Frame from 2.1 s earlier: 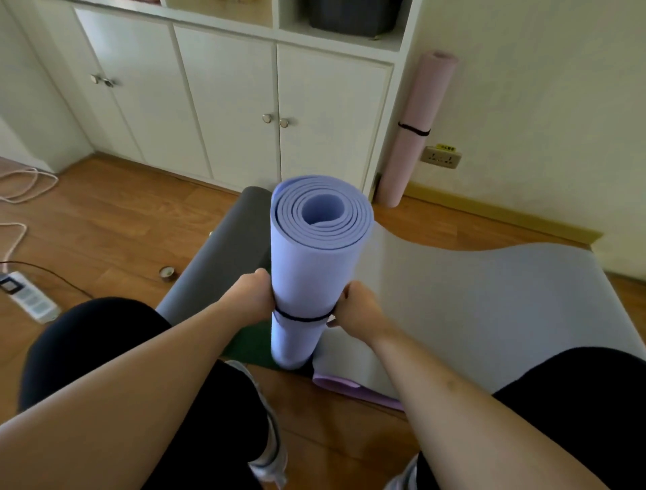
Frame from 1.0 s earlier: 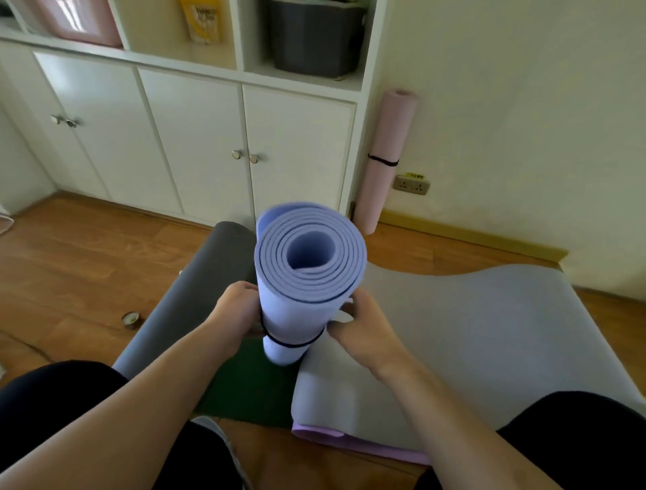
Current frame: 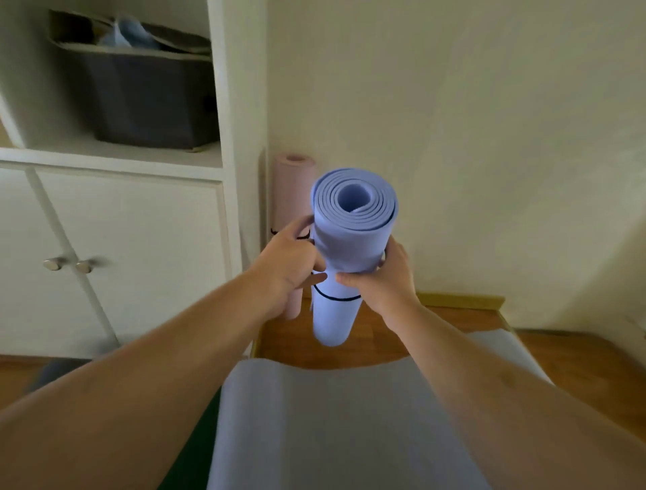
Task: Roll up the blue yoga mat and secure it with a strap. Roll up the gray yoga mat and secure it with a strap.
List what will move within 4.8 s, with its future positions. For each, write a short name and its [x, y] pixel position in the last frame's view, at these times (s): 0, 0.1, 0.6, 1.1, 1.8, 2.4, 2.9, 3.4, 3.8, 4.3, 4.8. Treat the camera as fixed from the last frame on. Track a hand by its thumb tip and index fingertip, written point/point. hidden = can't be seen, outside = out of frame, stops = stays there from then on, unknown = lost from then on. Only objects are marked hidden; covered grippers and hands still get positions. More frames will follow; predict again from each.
rolled blue yoga mat: [342, 271] [340, 262] [332, 239] [338, 235] stops
light gray yoga mat: [358, 429] [358, 429] [358, 429] [358, 429] [358, 429] outside outside outside outside outside outside
left hand: [314, 272]/[324, 215] [319, 255]/[325, 206] [324, 241]/[326, 220] [312, 254]/[308, 227] [271, 363]/[278, 347] outside outside outside outside/[481, 486] outside outside/[502, 419]
right hand: [332, 274]/[365, 231] [329, 260]/[360, 223] [336, 220]/[354, 204] [345, 235]/[357, 205] [332, 359]/[327, 328] outside outside outside outside outside outside

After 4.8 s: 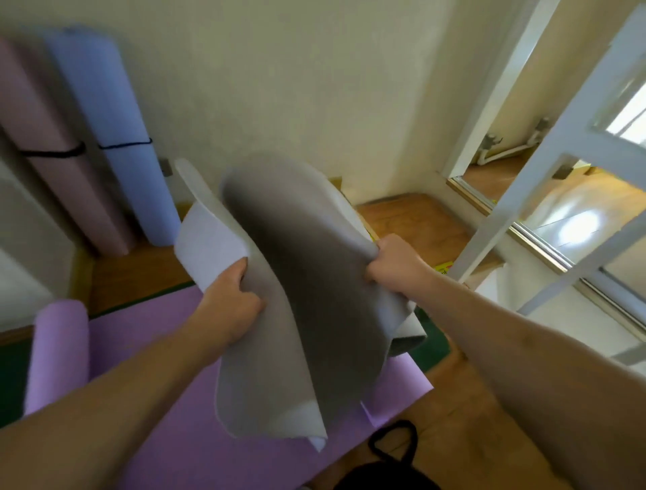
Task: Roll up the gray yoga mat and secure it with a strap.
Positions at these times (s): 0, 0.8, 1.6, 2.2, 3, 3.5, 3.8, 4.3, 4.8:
light gray yoga mat: [308, 298] hidden outside outside outside outside outside outside outside
right hand: [366, 277]/[376, 272] outside outside outside outside outside outside outside outside/[17, 463]

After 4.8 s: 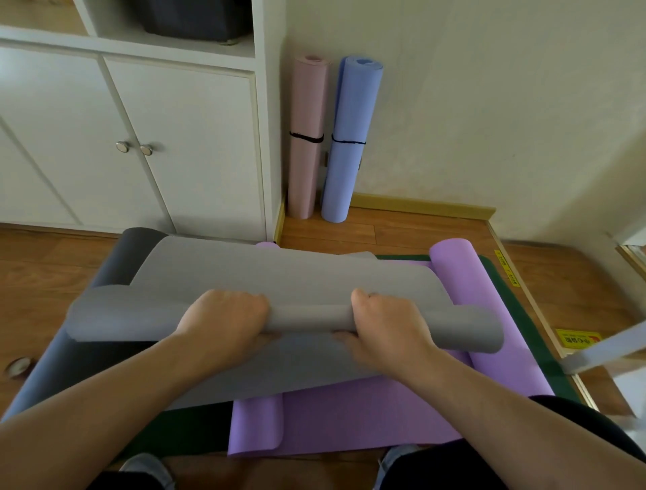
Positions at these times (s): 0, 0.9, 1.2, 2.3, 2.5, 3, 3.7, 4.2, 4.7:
light gray yoga mat: [303, 321] [304, 327] [301, 323] [301, 327] [301, 316] [300, 336] [299, 326] [304, 345] [303, 347]
left hand: [282, 324]/[261, 308] [288, 327]/[274, 317] [278, 321]/[264, 310] [290, 332]/[281, 308] [286, 316]/[277, 297] [277, 338]/[273, 316] [287, 329]/[277, 305] [282, 351]/[283, 319] [286, 357]/[279, 337]
right hand: [330, 330]/[360, 313] [336, 329]/[360, 323] [336, 329]/[343, 304] [327, 340]/[345, 315] [335, 334]/[349, 314] [337, 340]/[342, 320] [325, 338]/[331, 301] [340, 351]/[338, 329] [341, 352]/[330, 327]

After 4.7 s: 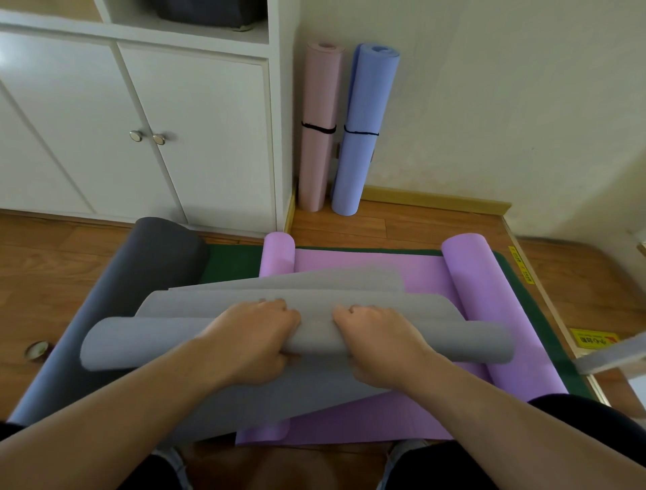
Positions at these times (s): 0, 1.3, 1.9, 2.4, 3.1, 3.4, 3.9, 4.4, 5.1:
left hand: [297, 348]/[291, 328] [281, 338]/[292, 315] [282, 326]/[292, 304] [280, 320]/[288, 298] [279, 339]/[290, 306] [284, 326]/[290, 308] [284, 327]/[288, 307] [283, 333]/[288, 310] [288, 350]/[297, 317]
right hand: [353, 345]/[342, 320] [354, 338]/[347, 318] [351, 347]/[342, 310] [356, 349]/[342, 305] [348, 340]/[343, 307] [350, 361]/[338, 311] [350, 354]/[339, 304] [340, 356]/[334, 299] [339, 350]/[337, 315]

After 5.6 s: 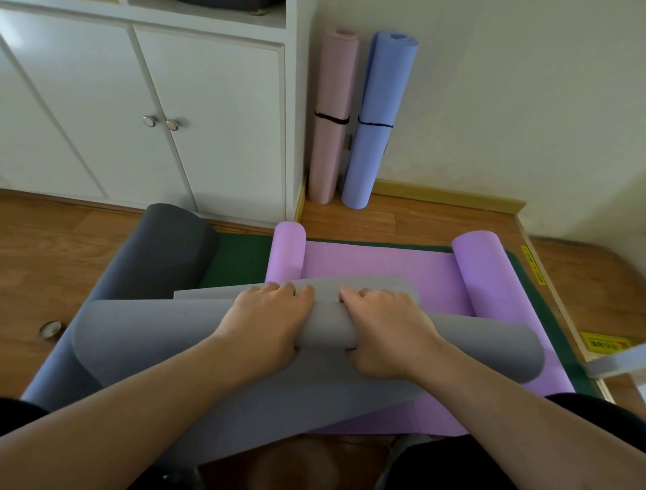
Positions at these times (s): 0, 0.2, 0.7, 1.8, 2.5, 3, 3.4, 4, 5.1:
light gray yoga mat: [323, 333] [317, 326] [315, 324] [311, 325] [309, 328] [308, 326] [312, 327] [314, 327] [305, 303]
left hand: [297, 333]/[303, 302] [287, 323]/[295, 298] [290, 319]/[297, 290] [289, 325]/[289, 292] [288, 334]/[290, 294] [287, 328]/[288, 291] [279, 346]/[286, 308] [276, 356]/[286, 302] [275, 322]/[275, 263]
right hand: [349, 339]/[347, 302] [346, 348]/[339, 290] [345, 347]/[339, 290] [345, 354]/[335, 289] [341, 347]/[336, 297] [334, 349]/[328, 288] [334, 342]/[333, 298] [333, 339]/[334, 293] [346, 322]/[344, 278]

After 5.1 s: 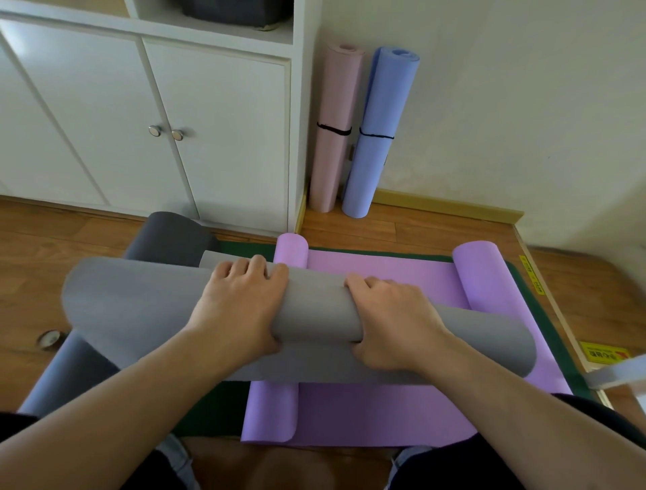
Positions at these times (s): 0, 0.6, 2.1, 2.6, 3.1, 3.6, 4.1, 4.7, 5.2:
light gray yoga mat: [313, 315] [322, 329] [319, 326] [317, 327] [322, 326] [324, 327] [326, 327] stops
left hand: [283, 333]/[283, 275] [298, 346]/[301, 294] [310, 347]/[315, 299] [311, 346]/[312, 299] [308, 349]/[310, 299] [307, 355]/[318, 296] [306, 353]/[319, 291] [303, 358]/[313, 298] [301, 365]/[314, 298]
right hand: [354, 334]/[351, 290] [355, 347]/[352, 305] [343, 358]/[345, 307] [343, 364]/[346, 306] [343, 370]/[348, 302] [337, 371]/[345, 306] [338, 362]/[349, 303] [333, 369]/[348, 304] [341, 365]/[350, 307]

